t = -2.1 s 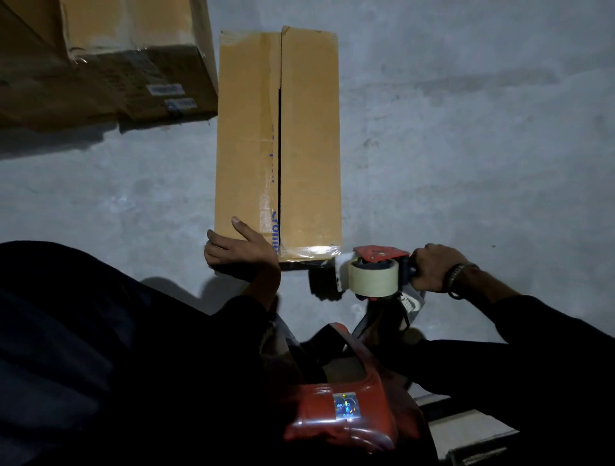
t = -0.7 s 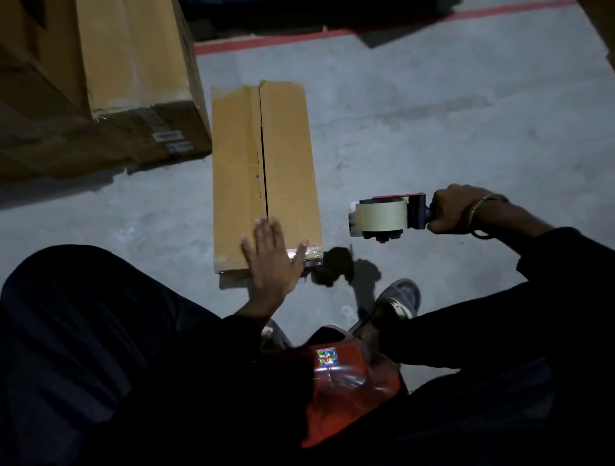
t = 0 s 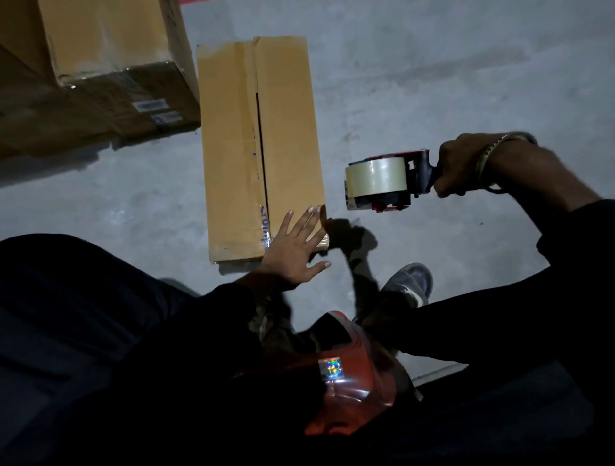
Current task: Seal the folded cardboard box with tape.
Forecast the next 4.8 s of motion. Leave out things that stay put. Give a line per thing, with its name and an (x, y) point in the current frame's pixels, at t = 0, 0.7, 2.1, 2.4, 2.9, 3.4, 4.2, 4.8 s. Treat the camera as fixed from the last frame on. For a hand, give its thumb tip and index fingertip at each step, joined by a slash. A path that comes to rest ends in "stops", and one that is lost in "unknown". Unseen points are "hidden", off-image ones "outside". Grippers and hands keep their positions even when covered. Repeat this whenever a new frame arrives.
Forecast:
long brown cardboard box: (262, 147) (259, 147) (300, 172) (284, 177) (283, 189) (266, 186) stops
red tape dispenser with tape roll: (384, 181) (354, 179) (302, 222) (243, 212) (224, 203) (206, 116) (226, 60) (194, 165)
left hand: (329, 258)/(325, 224) (281, 263)/(289, 226) (204, 199)/(191, 184) (176, 174)/(170, 150) (169, 165)/(156, 147) (152, 156)/(182, 201) (179, 144)/(194, 137) (145, 192)/(152, 184)
right hand: (443, 191)/(459, 194) (411, 184)/(429, 184) (253, 239)/(262, 232) (193, 243)/(199, 235) (194, 245)/(185, 234) (209, 192)/(203, 190) (232, 136)/(220, 133) (249, 187)/(251, 184)

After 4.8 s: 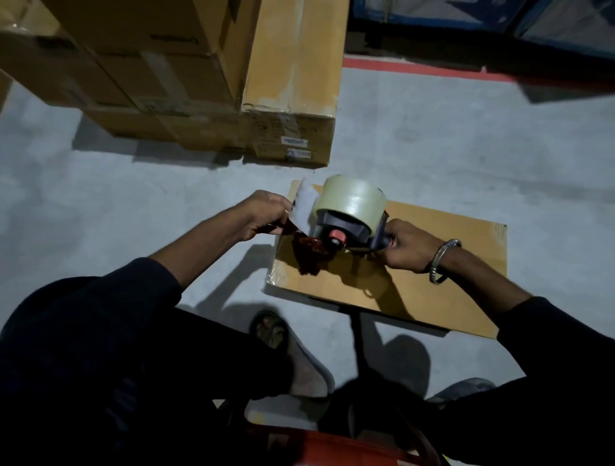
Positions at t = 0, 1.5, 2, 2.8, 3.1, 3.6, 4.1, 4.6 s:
red tape dispenser with tape roll: (341, 219) (337, 238) (333, 238) (372, 247) (435, 260) (447, 267) (483, 268) (517, 276)
left hand: (282, 223)/(291, 218) (279, 224)/(279, 224) (289, 222)/(282, 222) (291, 222)/(283, 224) (290, 222)/(282, 223) (288, 225)/(283, 225) (290, 223)/(281, 222) (289, 222)/(279, 222)
right hand: (379, 255)/(389, 257) (374, 254)/(378, 247) (357, 265)/(374, 248) (398, 268)/(418, 260) (474, 291)/(487, 283) (484, 286)/(500, 279) (535, 285)/(542, 279) (569, 297)/(576, 289)

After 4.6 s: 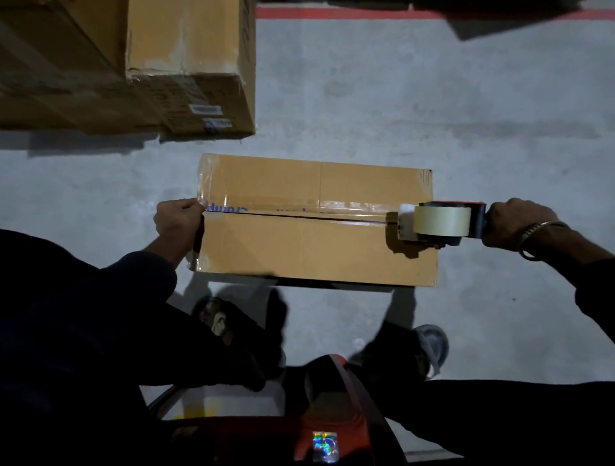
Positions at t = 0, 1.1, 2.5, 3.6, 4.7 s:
red tape dispenser with tape roll: (443, 223) (463, 224) (459, 224) (452, 235) (459, 236)
left hand: (204, 200)/(196, 202) (209, 200)/(197, 200) (442, 260)/(412, 209) (445, 249)/(430, 205) (440, 251)/(434, 204)
right hand: (488, 236)/(496, 227) (504, 248)/(509, 233) (498, 243)/(501, 231) (475, 258)/(478, 245) (496, 273)/(496, 278)

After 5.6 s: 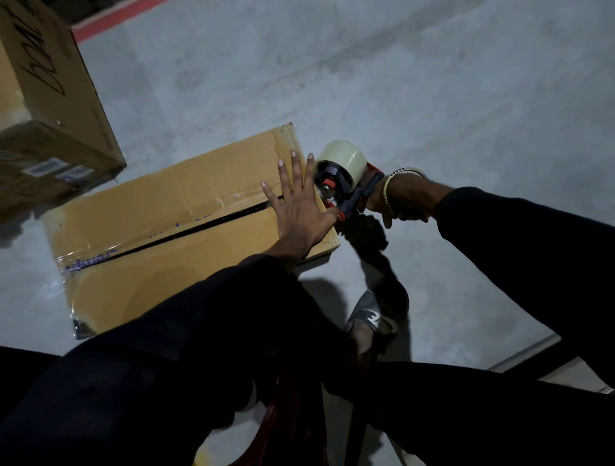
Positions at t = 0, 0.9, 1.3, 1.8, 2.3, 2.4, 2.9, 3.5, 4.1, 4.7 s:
long brown cardboard box: (192, 233) (192, 233) (175, 248) (190, 247) stops
red tape dispenser with tape roll: (346, 179) (371, 178) (365, 142) (354, 158) (312, 111) (322, 95) (359, 108) (330, 195) (314, 218) (326, 241)
left hand: (338, 206)/(305, 159) (331, 209)/(297, 162) (328, 248)/(307, 202) (307, 222)/(315, 219) (277, 131)/(296, 149) (272, 133)/(291, 141) (289, 146)/(300, 151) (291, 155)/(297, 154) (299, 157)/(304, 155) (305, 153)/(306, 150)
right hand: (389, 206)/(394, 218) (385, 216)/(387, 211) (371, 196)/(379, 210) (358, 218)/(352, 230) (310, 188)/(296, 183) (312, 178)/(296, 171) (346, 198)/(330, 191) (305, 244)/(311, 251) (305, 266)/(309, 273) (309, 286)/(311, 295)

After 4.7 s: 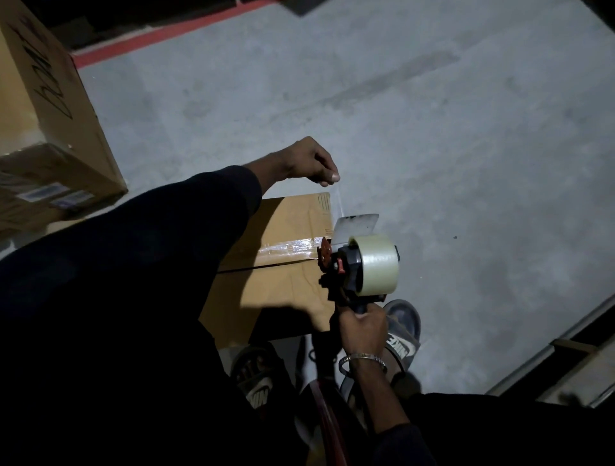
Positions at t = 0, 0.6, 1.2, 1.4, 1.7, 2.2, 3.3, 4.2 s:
long brown cardboard box: (226, 272) (226, 272) (208, 256) stops
red tape dispenser with tape roll: (358, 265) (367, 258) (342, 200) (336, 183) (338, 184) (365, 233) (357, 282) (368, 294)
left hand: (333, 182)/(332, 179) (332, 190)/(330, 192) (295, 155)/(297, 159) (295, 165)/(296, 163) (298, 171)/(296, 171) (301, 171)/(298, 174) stops
right hand: (343, 311)/(349, 319) (337, 293)/(343, 305) (331, 238)/(340, 252) (323, 230)/(327, 236) (328, 237)/(333, 237) (362, 290)/(359, 292) (347, 344)/(332, 348) (354, 358)/(341, 357)

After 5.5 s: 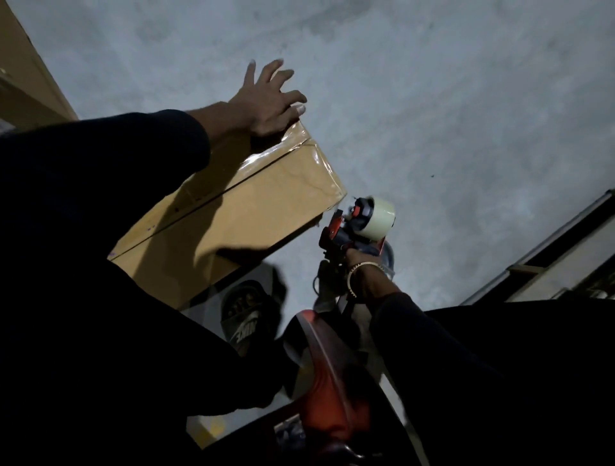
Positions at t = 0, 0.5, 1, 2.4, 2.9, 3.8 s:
long brown cardboard box: (204, 211) (183, 213) (191, 210) (187, 215) (191, 218) (187, 214)
red tape dispenser with tape roll: (361, 225) (372, 165) (361, 154) (362, 162) stops
left hand: (302, 104)/(298, 102) (349, 208)/(336, 180) (337, 204)/(334, 178) (39, 235)/outside (42, 316)/(94, 321) (75, 258)/(63, 287)
right hand: (348, 253)/(349, 255) (373, 192)/(379, 202) (358, 185)/(369, 188) (245, 102)/(260, 78) (176, 218)/(196, 177) (281, 155)/(308, 163)

